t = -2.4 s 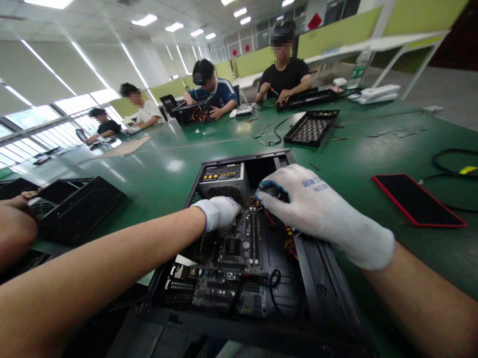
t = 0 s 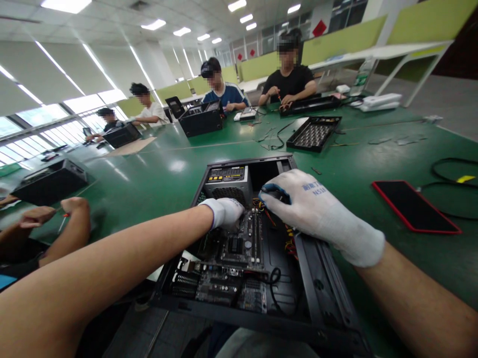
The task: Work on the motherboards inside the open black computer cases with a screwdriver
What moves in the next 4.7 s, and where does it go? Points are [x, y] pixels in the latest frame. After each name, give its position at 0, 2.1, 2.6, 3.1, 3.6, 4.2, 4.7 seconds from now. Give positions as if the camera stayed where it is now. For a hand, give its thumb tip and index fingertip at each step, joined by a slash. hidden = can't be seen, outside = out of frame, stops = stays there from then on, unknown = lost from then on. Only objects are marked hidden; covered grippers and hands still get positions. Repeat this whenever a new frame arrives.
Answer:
black computer case with dark motherboard: [246, 249] [78, 206] stops
black computer case with blue motherboard: [201, 120] [187, 146] [194, 144] [189, 163] [175, 206] [196, 296] [161, 283]
left hand: [233, 231]/[240, 219] [195, 256]/[196, 253] unknown
right hand: [262, 195]/[267, 192] [198, 158]/[199, 150] [208, 144]/[210, 137] [211, 169]/[213, 162] [251, 260]/[242, 249] [303, 340]/[288, 312] [239, 289]/[238, 256]

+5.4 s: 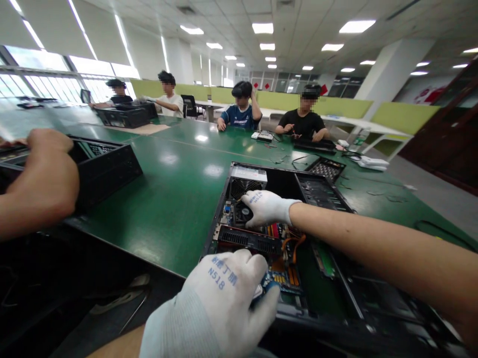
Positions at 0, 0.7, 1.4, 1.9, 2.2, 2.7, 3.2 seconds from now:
black computer case with blue motherboard: [288, 244] [290, 251] [308, 250] [308, 254] [310, 247] [314, 242] [313, 244]
square black CPU cooler fan: [243, 212] [275, 194] stops
left hand: [271, 283]/[261, 284] [268, 288]/[263, 278] [271, 273]/[268, 265] [269, 219]/[261, 211] [263, 230]/[258, 222] [259, 228]/[257, 218] [258, 229]/[258, 219]
right hand: [248, 225]/[246, 204] [272, 200]/[273, 191] [316, 222]/[309, 204] [334, 221]/[319, 206] [333, 228]/[318, 210] stops

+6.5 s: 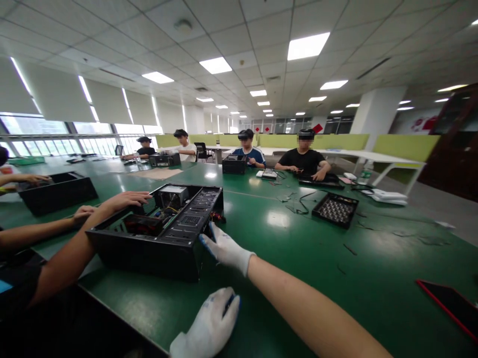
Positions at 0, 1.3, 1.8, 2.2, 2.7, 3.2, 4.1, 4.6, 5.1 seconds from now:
black computer case with blue motherboard: [158, 231] [122, 219] stops
black computer case with dark motherboard and purple port: [234, 165] [236, 207] [233, 208] [226, 210] [254, 245] [291, 317] [294, 324] stops
left hand: [235, 304]/[239, 295] [259, 220]/[246, 207] [251, 214]/[243, 212] [250, 215]/[241, 213] [294, 273]/[277, 268] outside [274, 279]/[270, 281] stops
right hand: [200, 237]/[206, 223] [310, 294]/[304, 282] [311, 294]/[303, 281] [310, 294]/[303, 281] [336, 280]/[324, 269] [371, 278]/[354, 261] [271, 292]/[272, 294] [270, 302]/[271, 289] [289, 302]/[280, 296]

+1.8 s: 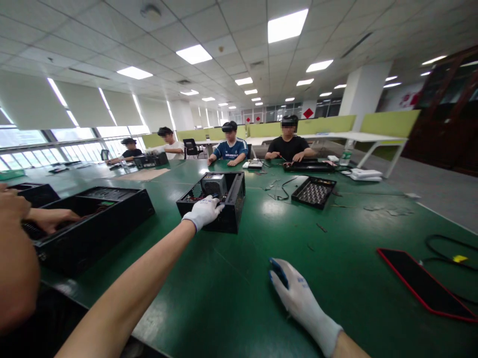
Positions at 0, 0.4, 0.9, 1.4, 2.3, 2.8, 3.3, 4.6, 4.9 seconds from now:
black computer case with dark motherboard and purple port: [213, 201] [206, 204] [224, 234] [244, 294] [251, 298] [251, 298] [251, 298] [250, 299] [251, 302]
round dark CPU cooler fan: hidden hidden hidden [223, 269] [229, 271] [232, 273] [235, 271] [259, 237] [259, 237]
left hand: [224, 205]/[218, 204] [222, 206]/[216, 205] [250, 254]/[238, 252] outside [225, 262]/[225, 264] [223, 262]/[224, 266] [223, 261]/[224, 266] [230, 272]/[235, 260] [230, 281]/[238, 268]
right hand: [272, 271]/[271, 261] [271, 271]/[271, 261] [292, 256]/[287, 248] [310, 250]/[303, 237] [234, 273]/[236, 275] [233, 282]/[236, 271] [247, 280]/[242, 276] [263, 242]/[264, 240] [264, 242]/[266, 242]

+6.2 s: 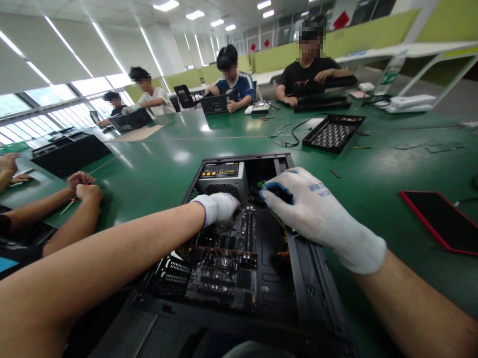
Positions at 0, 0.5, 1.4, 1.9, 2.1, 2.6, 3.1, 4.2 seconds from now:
black computer case with dark motherboard and purple port: [245, 251] [246, 249] [246, 252] [243, 253] [243, 252] [243, 252] [241, 250] [128, 202]
left hand: [229, 225]/[235, 214] [229, 225]/[234, 214] [229, 228]/[235, 215] [225, 231]/[232, 218] [228, 229]/[234, 216] [228, 227]/[234, 215] [226, 234]/[237, 213] [168, 265]/[180, 264]
right hand: [262, 191]/[266, 193] [263, 191]/[265, 192] [264, 191]/[266, 193] [264, 192]/[266, 194] [265, 193]/[266, 195] [266, 196]/[268, 196] [286, 194]/[296, 169] [146, 191]/[150, 182]

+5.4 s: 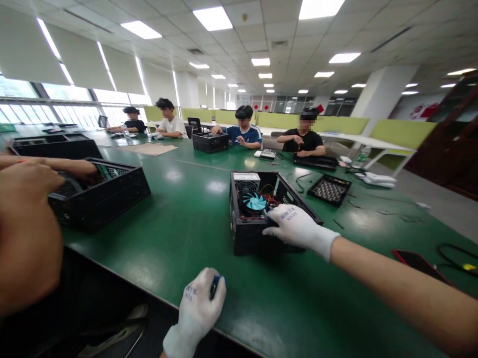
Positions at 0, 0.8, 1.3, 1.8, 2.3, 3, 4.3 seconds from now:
black computer case with green motherboard: [269, 212] [316, 278] [326, 287] [324, 283] [328, 284] [313, 290] [319, 292]
light blue CPU cooler fan: [255, 203] [255, 203] [270, 251] [300, 235] [294, 225] [297, 227] [297, 227]
left hand: [220, 276]/[219, 282] [292, 331]/[287, 336] [289, 326]/[287, 333] [289, 326]/[286, 335] [288, 325]/[287, 332] [304, 284]/[301, 281] [276, 263]/[280, 251]

